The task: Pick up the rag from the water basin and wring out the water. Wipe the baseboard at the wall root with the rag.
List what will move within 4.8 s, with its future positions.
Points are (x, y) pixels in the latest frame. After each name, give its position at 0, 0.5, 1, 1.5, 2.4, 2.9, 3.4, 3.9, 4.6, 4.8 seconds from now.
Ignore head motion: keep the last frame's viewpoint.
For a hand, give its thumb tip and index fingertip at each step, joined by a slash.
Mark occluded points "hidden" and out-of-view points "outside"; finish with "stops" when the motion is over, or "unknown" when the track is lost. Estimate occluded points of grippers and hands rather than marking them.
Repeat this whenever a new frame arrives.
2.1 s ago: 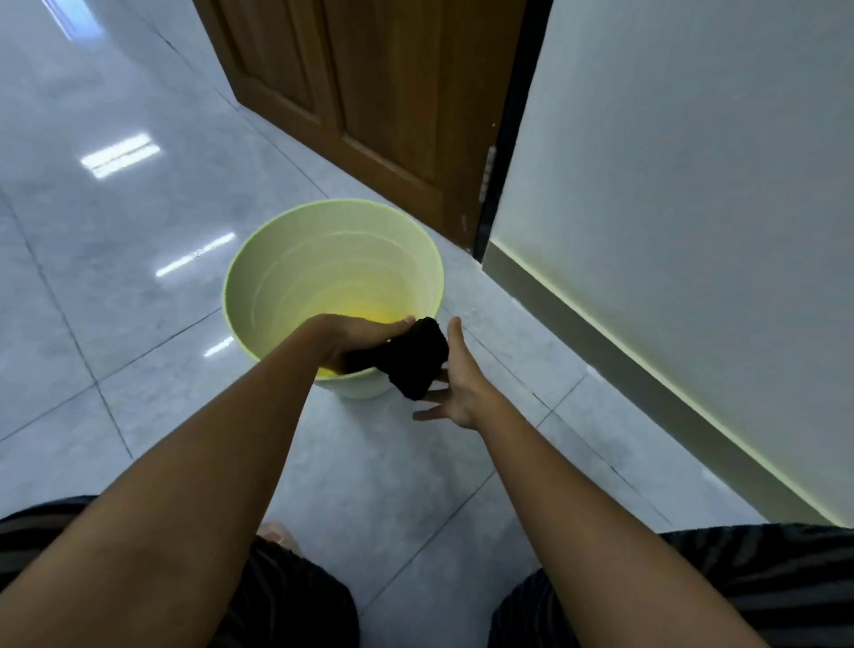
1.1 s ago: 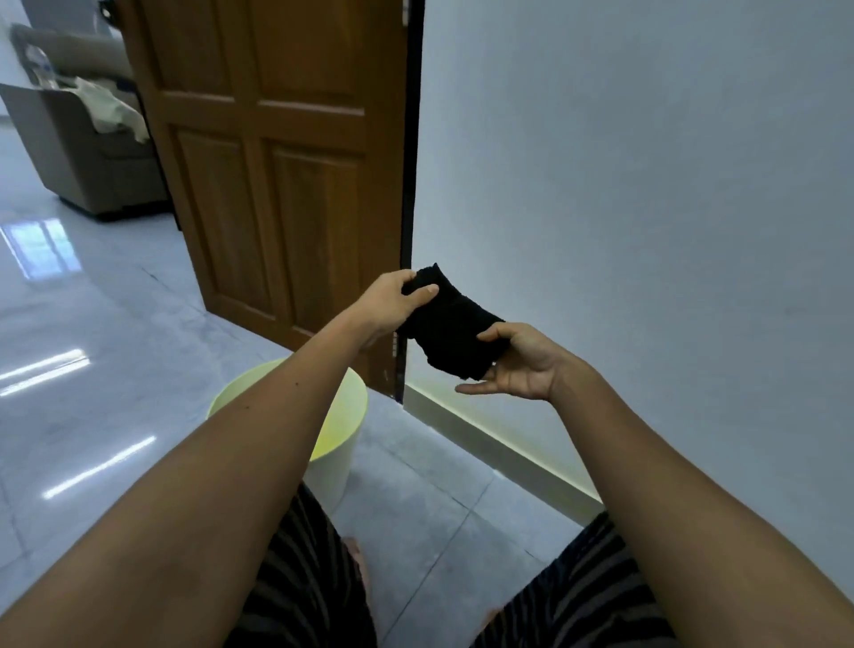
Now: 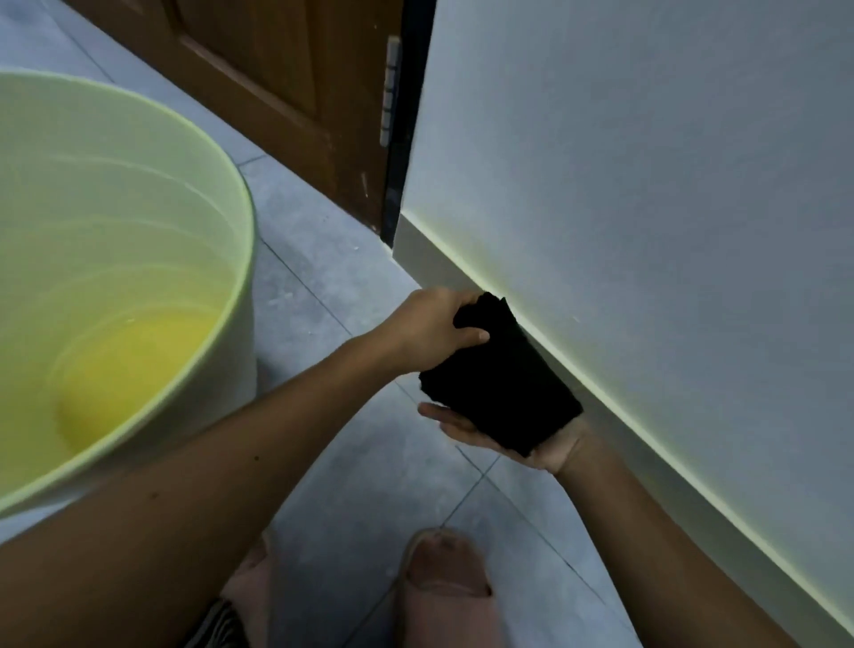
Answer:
black rag: (502, 378) (495, 370) (458, 275) (453, 282) (478, 293) (488, 308) (473, 296) (509, 316) (580, 404) (638, 455)
left hand: (488, 329)/(486, 306) (468, 314)/(479, 296) (380, 336)/(366, 309) (402, 365)/(379, 316) (404, 367)/(379, 317) (404, 367)/(380, 317) (405, 368)/(380, 317) (464, 438)/(451, 377) (486, 466)/(482, 404) (495, 471)/(481, 403)
right hand: (484, 360)/(439, 371) (484, 364)/(457, 348) (452, 258)/(442, 255) (425, 312)/(414, 285) (452, 325)/(436, 295) (469, 341)/(439, 312) (452, 331)/(423, 297) (486, 348)/(460, 313) (554, 433)/(528, 389) (610, 477)/(574, 432)

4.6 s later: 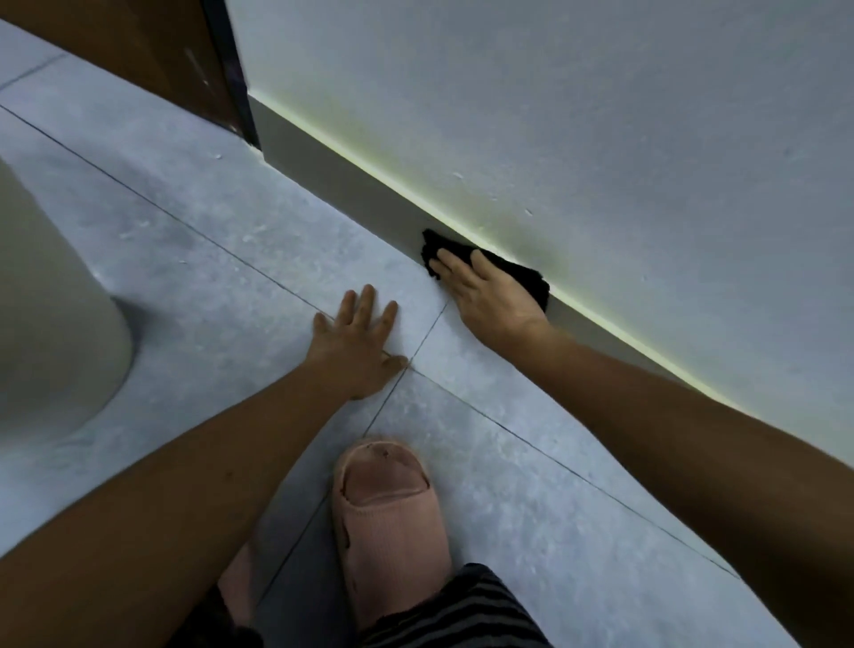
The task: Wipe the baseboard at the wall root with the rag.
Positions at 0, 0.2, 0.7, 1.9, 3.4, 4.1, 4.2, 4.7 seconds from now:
black rag: (486, 270) (546, 305) (548, 312) (591, 335) (700, 421) (764, 459) (774, 458) (797, 483)
left hand: (406, 353)/(393, 295) (415, 356)/(392, 294) (457, 373)/(443, 317) (495, 404)/(490, 348) (553, 441)/(561, 387) (580, 457)/(585, 399) (602, 471)/(606, 411) (612, 485)/(623, 426)
right hand: (465, 305)/(434, 268) (524, 334)/(485, 299) (533, 343)/(497, 310) (567, 363)/(533, 324) (665, 437)/(628, 402) (725, 471)/(681, 441) (730, 471)/(692, 439) (764, 496)/(722, 451)

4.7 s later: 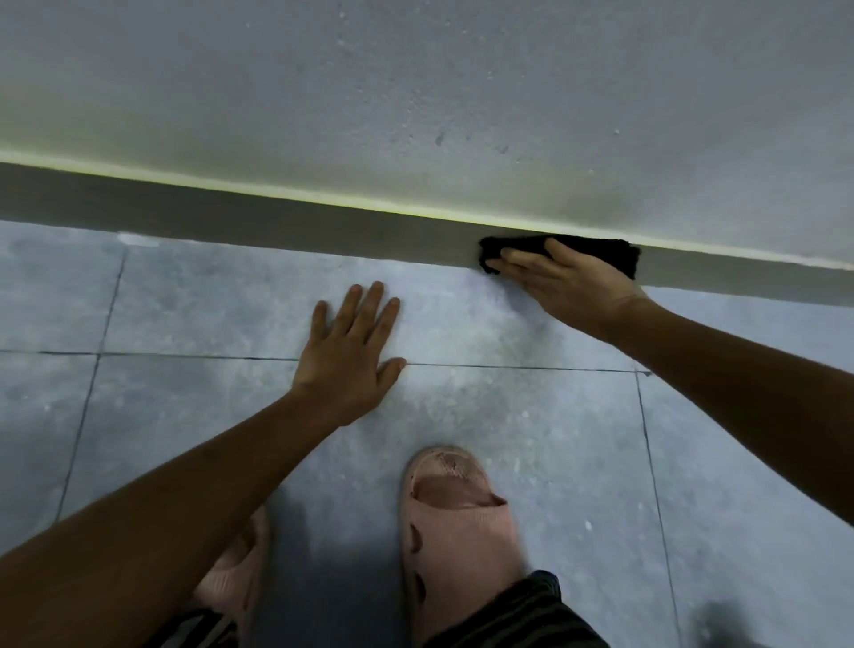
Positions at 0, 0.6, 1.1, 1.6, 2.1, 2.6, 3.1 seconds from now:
black rag: (559, 258) (559, 268) (544, 262) (581, 255) (601, 329) (586, 265) (595, 269)
left hand: (403, 352)/(393, 290) (448, 349)/(441, 292) (456, 354)/(451, 297) (480, 350)/(481, 297) stops
right hand: (542, 285)/(492, 264) (547, 295)/(498, 273) (530, 288)/(483, 271) (556, 289)/(515, 262) (609, 321)/(637, 290) (608, 260)/(624, 254) (617, 263)/(623, 252)

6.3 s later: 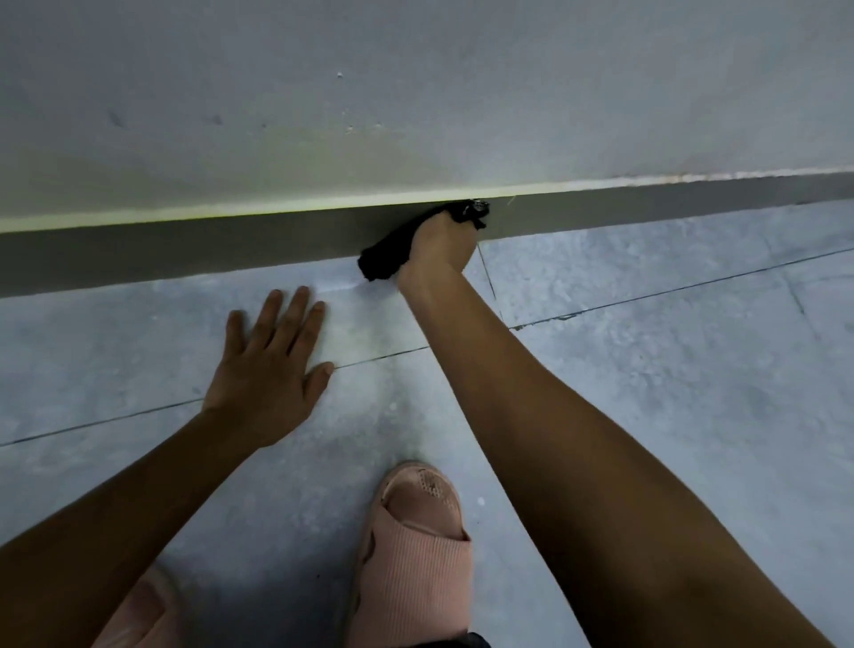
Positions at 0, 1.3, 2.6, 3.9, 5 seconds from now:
black rag: (419, 238) (486, 243) (464, 273) (430, 303) (335, 362)
left hand: (331, 362)/(315, 307) (331, 361)/(314, 303) (304, 352)/(276, 291) (231, 368)/(191, 308) (205, 376)/(172, 315)
right hand: (439, 227)/(447, 227) (502, 241)/(499, 222) (452, 247)/(512, 248) (423, 295)/(428, 250) (300, 403)/(284, 391)

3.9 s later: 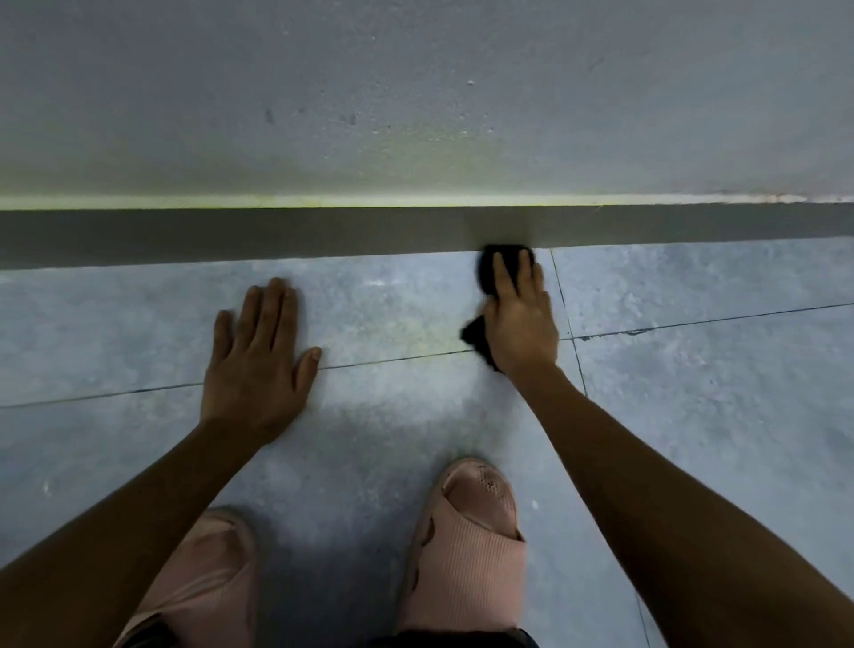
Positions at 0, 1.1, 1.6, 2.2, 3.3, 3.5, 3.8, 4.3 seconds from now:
black rag: (499, 305) (408, 352) (458, 332) (405, 326) (284, 291) (236, 288) (328, 296) (190, 297)
left hand: (316, 347)/(284, 288) (294, 352)/(268, 293) (292, 357)/(265, 297) (278, 349)/(253, 291) (138, 370)/(66, 319) (140, 375)/(70, 316) (139, 373)/(73, 314) outside
right hand: (493, 296)/(502, 252) (374, 387)/(358, 374) (426, 356)/(411, 344) (373, 350)/(357, 332) (263, 303)/(222, 270) (239, 315)/(175, 286) (304, 309)/(282, 278) (218, 318)/(137, 285)

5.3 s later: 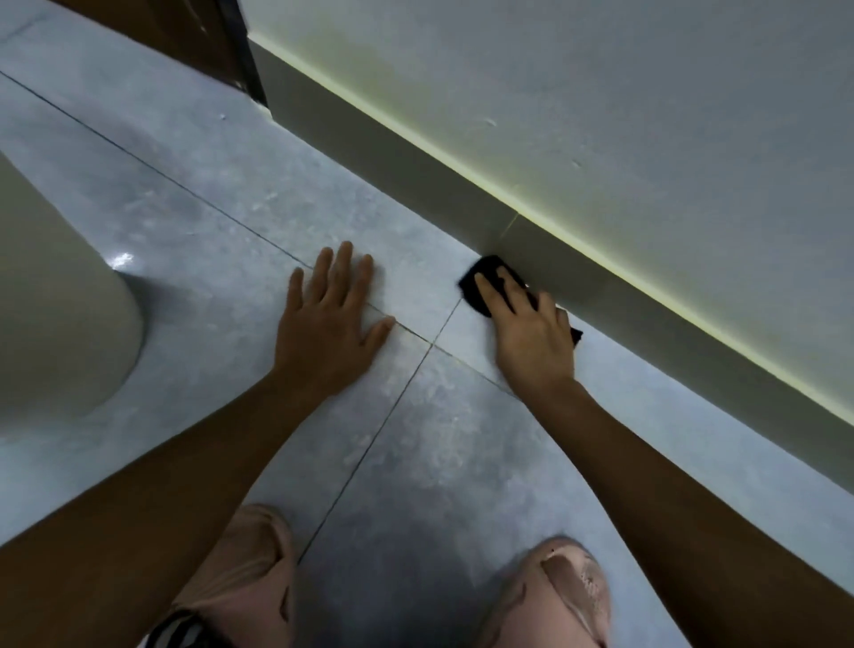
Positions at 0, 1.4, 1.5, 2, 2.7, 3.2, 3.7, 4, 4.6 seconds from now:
black rag: (518, 310) (439, 259) (402, 234) (416, 247) (296, 165) (299, 173) (496, 320) (481, 302) (530, 374)
left hand: (389, 317)/(363, 256) (284, 252)/(243, 205) (284, 251)/(243, 205) (255, 235)/(211, 192) (248, 231)/(203, 189) (246, 233)/(215, 189) (334, 285)/(316, 240) (398, 312)/(386, 264) (405, 319)/(393, 268)
right hand: (516, 325)/(485, 273) (426, 258)/(402, 209) (387, 226)/(362, 184) (403, 254)/(376, 195) (284, 168)/(246, 133) (286, 176)/(247, 146) (504, 342)/(462, 291) (489, 319)/(458, 269) (526, 387)/(492, 345)

